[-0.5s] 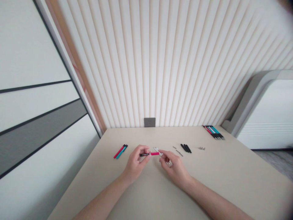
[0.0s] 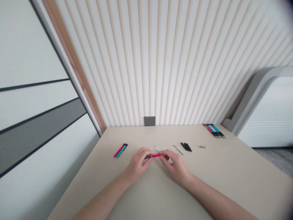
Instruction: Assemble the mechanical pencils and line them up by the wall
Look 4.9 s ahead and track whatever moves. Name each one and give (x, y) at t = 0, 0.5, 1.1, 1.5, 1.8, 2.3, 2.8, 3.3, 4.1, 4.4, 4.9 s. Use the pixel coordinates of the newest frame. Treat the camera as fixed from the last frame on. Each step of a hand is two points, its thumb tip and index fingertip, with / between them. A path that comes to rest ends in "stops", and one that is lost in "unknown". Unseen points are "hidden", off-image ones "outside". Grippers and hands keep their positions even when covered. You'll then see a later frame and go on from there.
pink mechanical pencil barrel: (153, 156) (155, 153) (154, 153) (154, 153) (154, 153) (150, 146) (154, 151) (154, 153) (154, 153) (154, 152) (149, 146)
white lead tube: (163, 156) (163, 156) (163, 156) (163, 156) (163, 156) (163, 156) (163, 156) (163, 156) (161, 158) (159, 160) (154, 160)
left hand: (152, 158)/(155, 155) (149, 155)/(151, 154) (148, 154)/(150, 153) (148, 155)/(150, 153) (149, 155)/(150, 154) (148, 151)/(148, 151) (149, 155)/(150, 153) (150, 156)/(151, 155) (150, 156)/(151, 155) (150, 155)/(151, 154) (146, 150)/(146, 150)
right hand: (161, 158)/(157, 155) (163, 154)/(160, 152) (165, 153)/(161, 152) (164, 153)/(162, 152) (163, 154)/(162, 152) (170, 146)/(168, 146) (174, 147)/(173, 148) (168, 152)/(167, 156) (166, 156)/(164, 157) (166, 155)/(164, 156) (159, 161)/(160, 164)

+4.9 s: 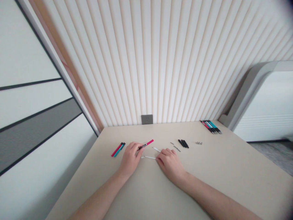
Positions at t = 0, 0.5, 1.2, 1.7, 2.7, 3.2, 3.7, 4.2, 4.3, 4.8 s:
pink mechanical pencil barrel: (146, 144) (149, 148) (150, 149) (148, 147) (149, 148) (149, 150) (150, 150) (148, 147) (148, 147) (146, 145)
white lead tube: (151, 158) (164, 137) (163, 148) (161, 146) (159, 147) (160, 149) (160, 150) (160, 146) (160, 145) (158, 140)
right hand: (157, 158)/(158, 162) (167, 142)/(165, 139) (160, 150)/(159, 144) (162, 148)/(161, 146) (163, 147)/(162, 148) (162, 149)/(162, 152) (163, 149)/(163, 154) (173, 137)/(169, 139) (177, 136)/(175, 138) (176, 146)/(176, 148)

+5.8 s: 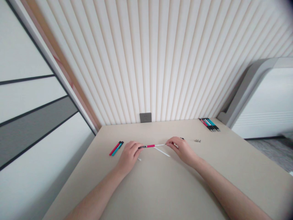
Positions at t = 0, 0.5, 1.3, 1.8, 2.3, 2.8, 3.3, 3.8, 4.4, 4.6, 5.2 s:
black pencil grip: (179, 141) (179, 141) (179, 141) (179, 141) (179, 141) (171, 139) (168, 140) (161, 147) stops
right hand: (168, 144)/(167, 146) (167, 146)/(165, 147) (166, 147)/(162, 142) (178, 140)/(177, 141) (178, 141)/(176, 141) (174, 136)/(172, 135) (172, 138)/(171, 136) (166, 149)/(164, 145) (166, 144)/(166, 155) (165, 148)/(162, 143) (164, 151)/(163, 146)

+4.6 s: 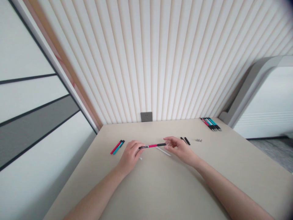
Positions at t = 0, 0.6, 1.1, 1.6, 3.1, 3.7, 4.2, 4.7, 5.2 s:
silver pencil tip cone: hidden hidden hidden hidden hidden (176, 136) (167, 145) stops
right hand: (165, 147)/(163, 142) (165, 149)/(163, 145) (165, 150)/(163, 147) (165, 149)/(164, 150) (196, 138)/(197, 139) (178, 137)/(176, 137) (168, 147)/(167, 146) (167, 144)/(166, 153) (168, 144)/(167, 152)

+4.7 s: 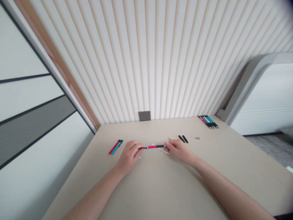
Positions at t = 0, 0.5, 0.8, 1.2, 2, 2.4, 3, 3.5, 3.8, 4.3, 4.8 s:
pink mechanical pencil barrel: (148, 147) (148, 147) (148, 147) (149, 149) (144, 144) (146, 150) (150, 156) (151, 154) (151, 152) (150, 156) (149, 150)
black pencil grip: (160, 146) (160, 145) (160, 145) (160, 148) (153, 154) (150, 169) (148, 175) (153, 171) (154, 169) (151, 173) (181, 145)
silver pencil tip cone: (165, 145) (165, 145) (165, 145) (166, 148) (158, 164) (152, 176) (147, 184) (154, 178) (156, 176) (151, 180) hidden
left hand: (142, 150)/(144, 148) (143, 150)/(145, 148) (142, 150)/(144, 148) (143, 151)/(144, 149) (142, 144)/(137, 134) (151, 154)/(145, 135) (155, 158)/(155, 144) (153, 156)/(152, 141) (153, 156)/(151, 139) (153, 156)/(153, 142) (145, 147)/(142, 140)
right hand: (165, 143)/(165, 152) (166, 143)/(166, 151) (165, 146)/(163, 146) (165, 146)/(169, 157) (158, 156)/(157, 168) (153, 165)/(155, 173) (150, 166)/(154, 173) (151, 161)/(153, 168) (152, 160)/(153, 167) (150, 163)/(154, 171) (152, 161)/(151, 164)

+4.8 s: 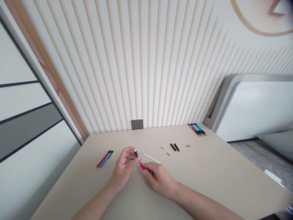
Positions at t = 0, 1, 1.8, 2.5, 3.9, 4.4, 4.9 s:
pink mechanical pencil barrel: (140, 161) (191, 128) (192, 128) (192, 128) (190, 130) stops
teal mechanical pencil barrel: (106, 159) (106, 159) (106, 159) (106, 159) (106, 159) (126, 153) (136, 155)
black pencil grip: (173, 154) (195, 132) (195, 132) (195, 132) (195, 135) stops
small white plastic insert: (131, 170) (131, 170) (131, 170) (131, 170) (131, 170) (135, 173) (148, 157)
left hand: (137, 158)/(134, 150) (136, 163)/(138, 162) (136, 164)/(139, 163) (136, 164)/(139, 164) (116, 156)/(119, 155) (128, 155)/(131, 151) (132, 155)/(130, 154)
right hand: (144, 173)/(143, 177) (198, 135)/(197, 137) (198, 135)/(197, 137) (198, 134)/(198, 135) (132, 174)/(130, 171) (138, 174)/(136, 176) (150, 158)/(148, 159)

